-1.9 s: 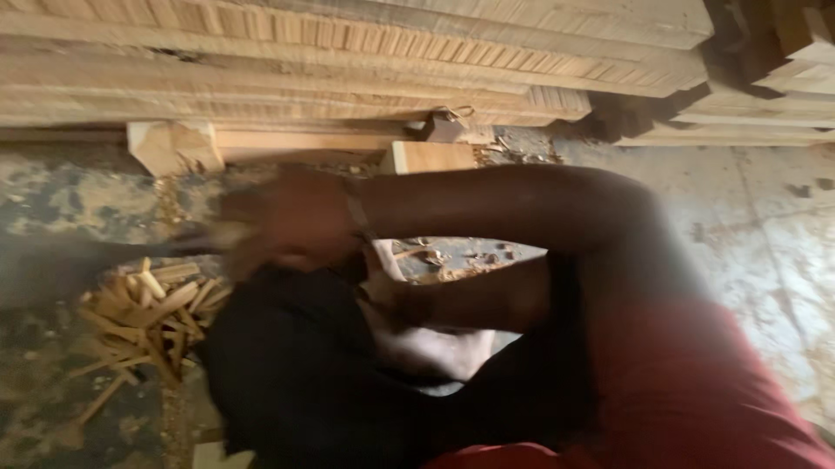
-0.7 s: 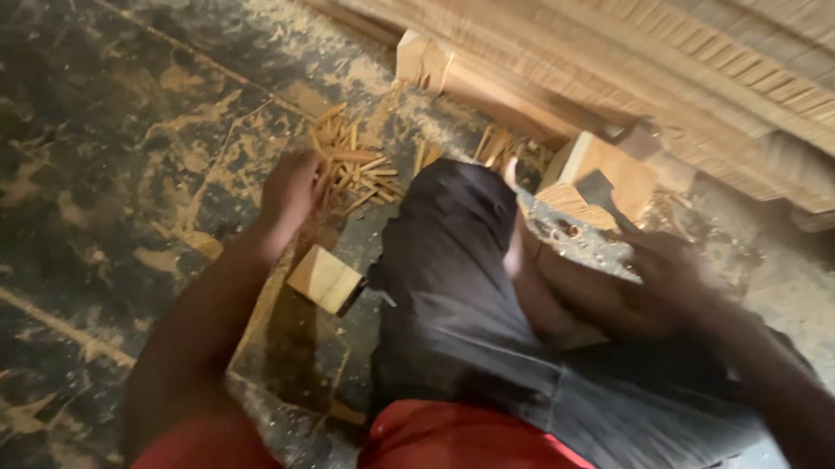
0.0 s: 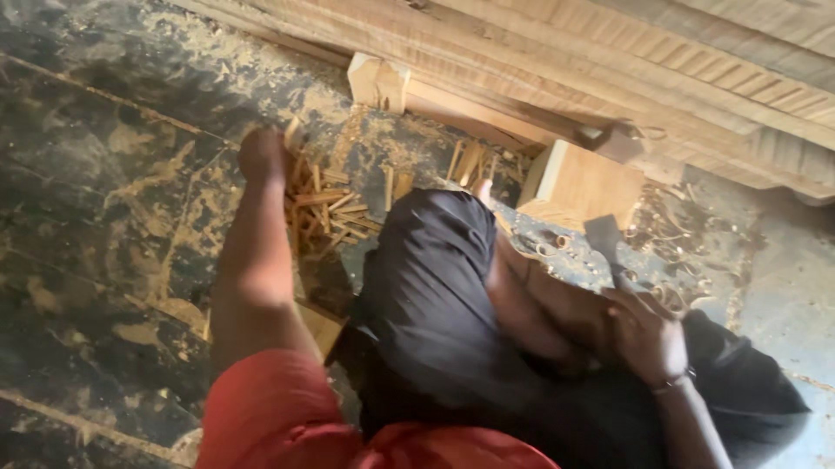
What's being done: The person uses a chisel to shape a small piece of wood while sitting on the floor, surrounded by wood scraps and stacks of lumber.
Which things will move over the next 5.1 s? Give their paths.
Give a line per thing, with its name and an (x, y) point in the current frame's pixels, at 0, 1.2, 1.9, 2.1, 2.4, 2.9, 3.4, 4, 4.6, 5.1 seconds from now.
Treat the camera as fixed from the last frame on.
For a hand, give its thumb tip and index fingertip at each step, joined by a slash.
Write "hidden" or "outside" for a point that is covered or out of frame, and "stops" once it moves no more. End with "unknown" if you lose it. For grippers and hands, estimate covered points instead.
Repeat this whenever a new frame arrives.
wide chisel with wooden handle: (618, 278) (735, 391) (630, 226) (623, 225) (619, 233) (613, 241) (612, 246) (603, 246) (610, 243) (609, 250)
small thin wooden stick: (291, 132) (592, 255) (609, 181) (604, 194) (602, 185) (607, 175) (597, 187) (617, 187) (603, 192) (608, 176)
left hand: (284, 136)/(283, 133) (614, 244)/(613, 233) (623, 175)/(627, 162) (615, 179)/(626, 161) (598, 211)/(606, 191) (591, 198)/(616, 171) (606, 190)/(615, 169) (617, 185)/(633, 180) (609, 189)/(623, 181) (604, 197)/(609, 187)
right hand: (613, 310)/(606, 291) (687, 427)/(709, 386) (616, 251)/(644, 220) (609, 251)/(633, 225) (609, 257)/(619, 234) (609, 261)/(601, 259) (603, 263)/(598, 258) (596, 265)/(591, 265) stops

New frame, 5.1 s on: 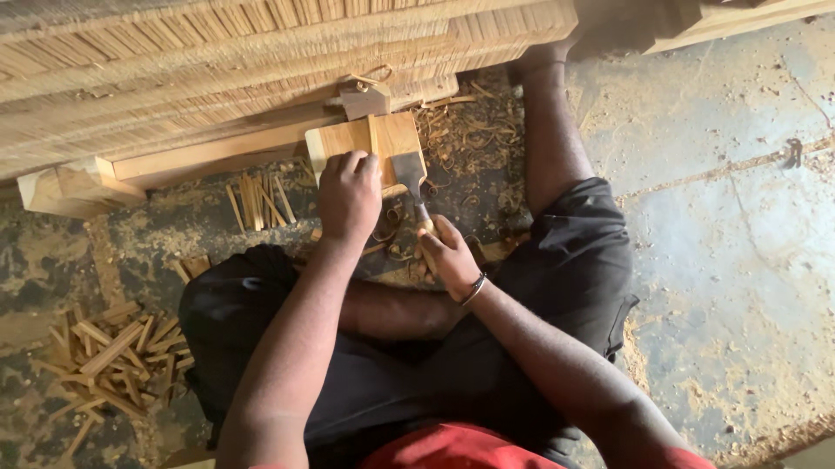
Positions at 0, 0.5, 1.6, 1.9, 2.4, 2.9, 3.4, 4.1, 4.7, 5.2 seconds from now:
wide chisel with wooden handle: (420, 211) (414, 209) (384, 196) (386, 200) (386, 180) (383, 191) (383, 182) (379, 152) (445, 189) (418, 216)
left hand: (378, 169)/(373, 157) (384, 169)/(374, 143) (429, 182)/(422, 190) (428, 181)/(427, 183) (424, 160)/(417, 167) (419, 180)/(418, 186) (419, 162)/(415, 174) (361, 189)/(370, 195) (389, 199)/(367, 199) (376, 171)/(369, 164)
right hand: (420, 231)/(417, 231) (413, 239)/(422, 198) (386, 238)/(392, 245) (386, 237)/(386, 234) (388, 217)/(389, 213) (388, 224)/(388, 219) (379, 219)/(380, 215) (385, 193)/(388, 159) (426, 216)/(447, 171) (408, 243)/(421, 196)

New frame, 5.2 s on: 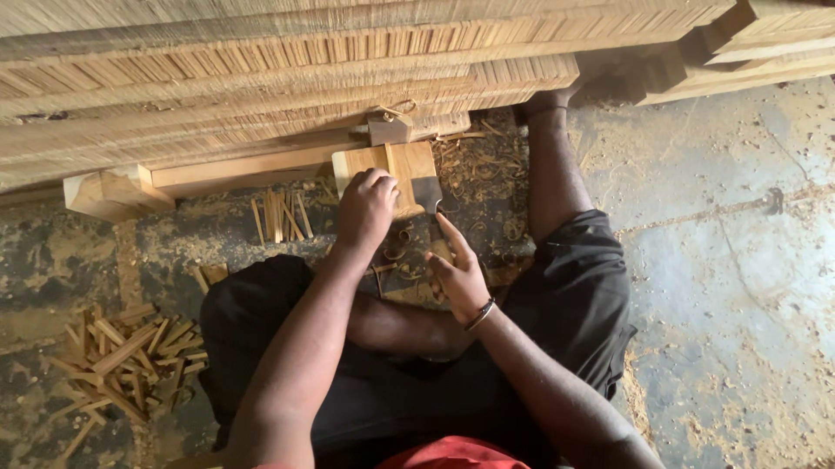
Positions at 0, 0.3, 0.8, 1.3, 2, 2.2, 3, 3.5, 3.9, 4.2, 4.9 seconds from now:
wide chisel with wooden handle: (436, 232) (431, 239) (406, 241) (402, 198) (462, 214) (445, 218) (429, 229) (431, 242) (416, 253) (406, 243) (405, 218)
left hand: (398, 191)/(393, 184) (407, 191)/(398, 179) (446, 228)/(441, 233) (443, 185)/(433, 193) (401, 183)/(397, 169) (406, 196)/(401, 188) (371, 190)/(377, 183) (394, 195)/(391, 180) (456, 248)/(447, 252) (445, 226)/(443, 227) (446, 196)/(442, 201)
right hand: (426, 257)/(439, 215) (419, 267)/(433, 223) (400, 275)/(401, 269) (398, 228)/(398, 224) (445, 236)/(468, 193) (433, 244)/(447, 202) (421, 255)/(433, 213) (421, 268)/(435, 223) (407, 288)/(409, 276) (401, 275)/(402, 264) (400, 254)/(405, 256)

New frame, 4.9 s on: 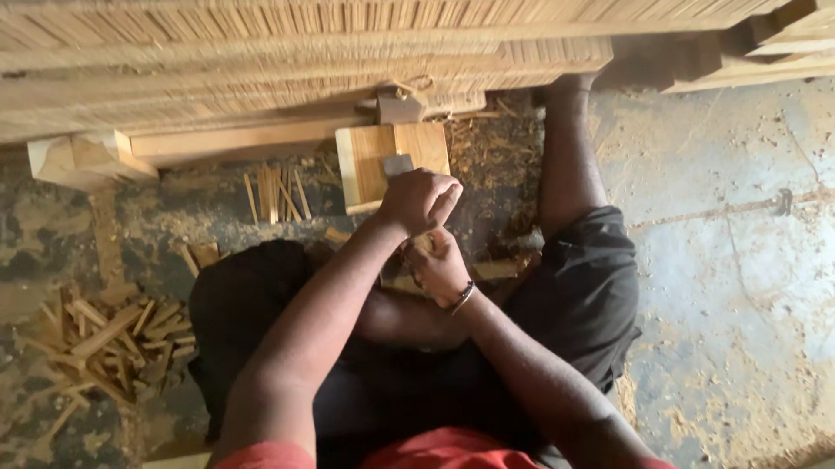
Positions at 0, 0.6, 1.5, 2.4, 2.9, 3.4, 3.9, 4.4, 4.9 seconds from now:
wide chisel with wooden handle: (414, 211) (414, 157) (433, 236) (413, 176) (426, 234) (414, 193) (456, 186) (448, 222) (435, 218)
small thin wooden stick: (398, 146) (398, 146) (398, 146) (398, 146) (398, 146) (398, 146) (398, 156) (383, 154) (361, 157)
left hand: (460, 191)/(454, 195) (457, 146)/(446, 152) (454, 223)/(454, 219) (453, 157)/(442, 166) (467, 219)/(455, 225) (454, 176)/(446, 185) (396, 162)/(400, 158) (399, 186)/(396, 176) (379, 188)/(371, 181)
right hand: (406, 248)/(411, 250) (403, 200)/(404, 183) (424, 268)/(429, 233) (403, 211)/(405, 200) (420, 267)/(420, 260) (407, 224)/(408, 215) (438, 224)/(458, 171) (436, 251)/(452, 198) (429, 248)/(439, 199)

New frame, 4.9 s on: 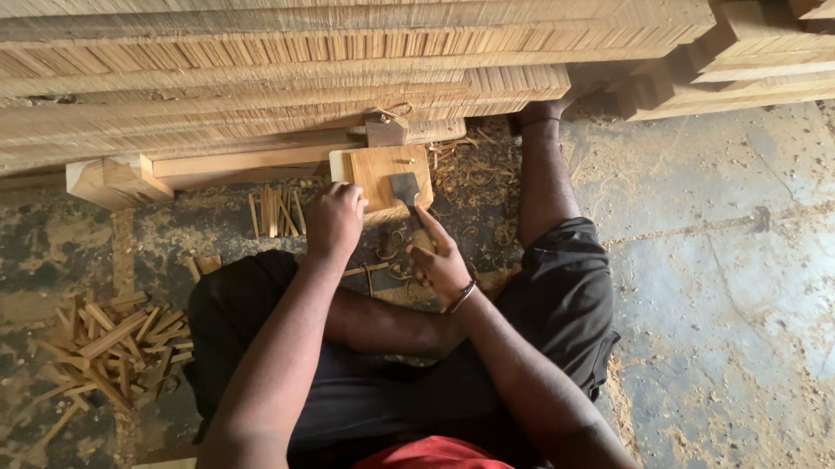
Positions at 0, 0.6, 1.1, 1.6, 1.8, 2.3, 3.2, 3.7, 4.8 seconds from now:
wide chisel with wooden handle: (416, 223) (432, 216) (421, 228) (412, 249) (404, 247) (400, 229) (412, 240) (427, 221) (409, 244)
small thin wooden stick: (352, 175) (367, 175) (381, 170) (384, 169) (384, 169) (384, 169) (384, 169) (383, 165) (392, 163)
left hand: (367, 199)/(359, 192) (369, 198)/(371, 191) (385, 195)/(382, 188) (422, 219)/(420, 216) (441, 236)/(435, 240) (438, 209)/(427, 219) (444, 228)/(438, 231) (400, 193)/(398, 184) (447, 235)/(441, 235)
right hand: (411, 249)/(420, 206) (422, 240)/(438, 202) (414, 253)/(425, 214) (410, 278)/(418, 240) (400, 279)/(402, 266) (395, 256)/(397, 251) (405, 262)/(409, 253) (416, 250)/(431, 209) (405, 278)/(404, 266)

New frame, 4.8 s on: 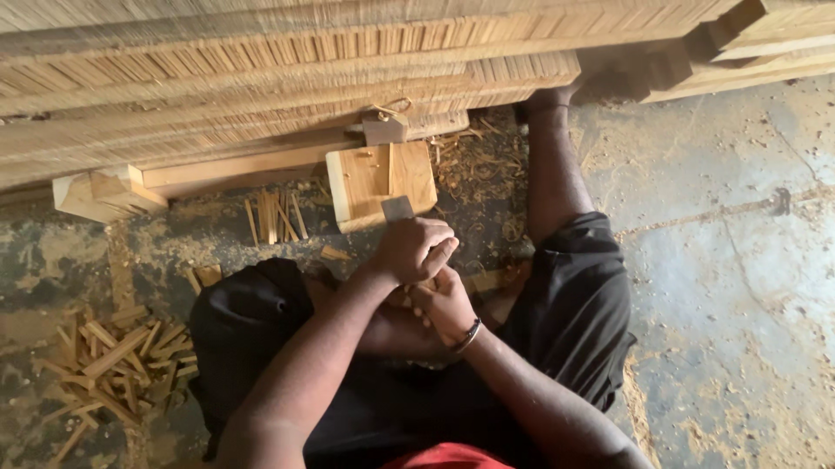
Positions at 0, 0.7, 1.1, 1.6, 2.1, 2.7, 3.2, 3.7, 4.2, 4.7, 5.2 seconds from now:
wide chisel with wooden handle: (412, 253) (425, 233) (423, 241) (407, 242) (398, 206) (428, 183) (437, 206) (448, 202) (451, 206) (437, 210) (425, 221)
small thin wooden stick: (391, 168) (390, 168) (388, 166) (388, 166) (388, 166) (388, 166) (378, 178) (375, 199) (374, 180) (383, 171) (380, 173)
left hand: (452, 243)/(446, 242) (391, 194)/(391, 187) (410, 198)/(407, 189) (446, 232)/(442, 234) (436, 184)/(426, 195) (366, 180)/(367, 167) (369, 199)/(368, 187) (370, 209)/(379, 203) (370, 180)/(377, 174) (390, 195)/(389, 190) (389, 203)/(386, 191)
right hand: (410, 287)/(409, 275) (418, 271)/(429, 221) (418, 279)/(427, 230) (405, 280)/(405, 270) (395, 233)/(395, 225) (436, 209)/(433, 176) (426, 225)/(434, 193) (442, 217)/(446, 193) (445, 226)/(455, 198) (434, 234)/(443, 205) (424, 248)/(431, 217)

